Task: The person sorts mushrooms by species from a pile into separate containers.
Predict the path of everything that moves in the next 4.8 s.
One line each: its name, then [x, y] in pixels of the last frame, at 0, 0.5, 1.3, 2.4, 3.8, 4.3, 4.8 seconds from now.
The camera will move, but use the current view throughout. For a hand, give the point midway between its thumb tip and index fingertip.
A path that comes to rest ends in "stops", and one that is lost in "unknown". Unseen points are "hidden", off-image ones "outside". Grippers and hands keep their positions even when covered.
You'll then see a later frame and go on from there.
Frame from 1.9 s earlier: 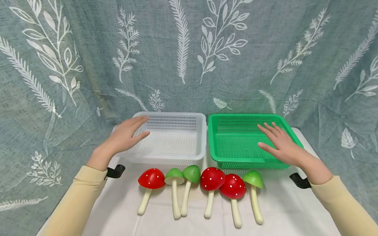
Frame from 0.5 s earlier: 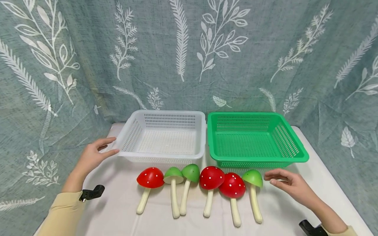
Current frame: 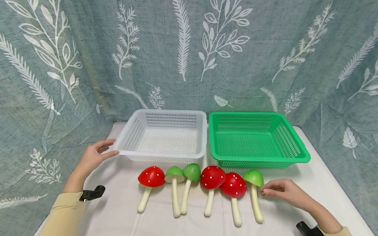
light green-capped toy mushroom: [255, 191] [255, 191] [253, 192] [266, 189] [237, 154] [216, 140] [200, 129]
right hand: [253, 188] [250, 193] [245, 200] [259, 198] [231, 163] [211, 149] [195, 138]

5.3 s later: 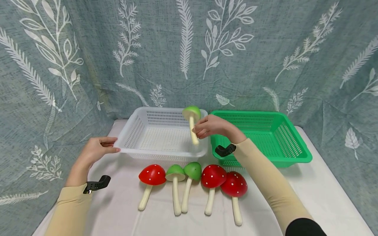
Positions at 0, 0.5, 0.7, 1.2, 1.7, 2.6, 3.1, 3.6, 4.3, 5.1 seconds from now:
light green-capped toy mushroom: [192, 123] [188, 123] [187, 125] [198, 141] stops
right hand: [187, 130] [181, 127] [182, 128] [187, 124] [192, 134] [192, 167] [184, 184] [181, 188] [181, 191] [186, 189]

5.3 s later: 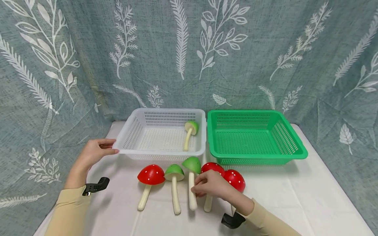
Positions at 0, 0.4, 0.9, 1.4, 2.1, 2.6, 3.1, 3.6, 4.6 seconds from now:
green-capped toy mushroom: [191, 180] [192, 173] [190, 157] [182, 144] [177, 136] [175, 132] [174, 127] [174, 136] [156, 145]
right hand: [185, 187] [186, 182] [184, 164] [176, 151] [171, 142] [169, 137] [167, 132] [169, 131] [175, 134]

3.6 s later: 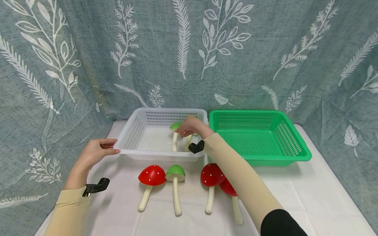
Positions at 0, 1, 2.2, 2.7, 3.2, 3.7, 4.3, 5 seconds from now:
green-capped toy mushroom: [175, 136] [156, 144] stops
green-capped toy mushroom: [175, 186] [175, 186] [175, 186] [175, 186] [175, 186] [176, 186] [178, 185] [183, 178]
right hand: [170, 131] [176, 134] [180, 168] [177, 178] [171, 187] [169, 190] [171, 188] [176, 182]

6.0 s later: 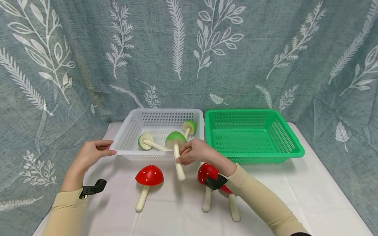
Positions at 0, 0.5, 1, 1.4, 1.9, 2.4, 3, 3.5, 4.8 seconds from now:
green-capped toy mushroom: [177, 152] [175, 140] [176, 132] [176, 128] [175, 126] [172, 134] stops
right hand: [170, 158] [168, 145] [168, 137] [169, 133] [167, 131] [169, 128] [182, 123] [200, 127] [256, 134]

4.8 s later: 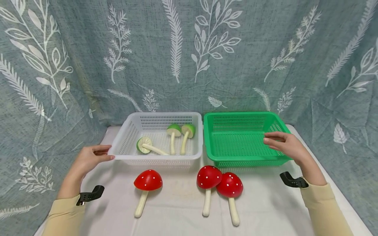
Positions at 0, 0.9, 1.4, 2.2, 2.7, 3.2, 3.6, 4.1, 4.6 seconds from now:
red white-spotted toy mushroom: [146, 190] [146, 190] [146, 190] [146, 190] [146, 190] [146, 190] [148, 190] [150, 189] [160, 184]
left hand: [109, 149] [109, 149] [109, 148] [105, 153] [120, 175] [134, 189] [142, 189] [146, 188] [155, 184]
right hand: [255, 137] [287, 144] [286, 149] stops

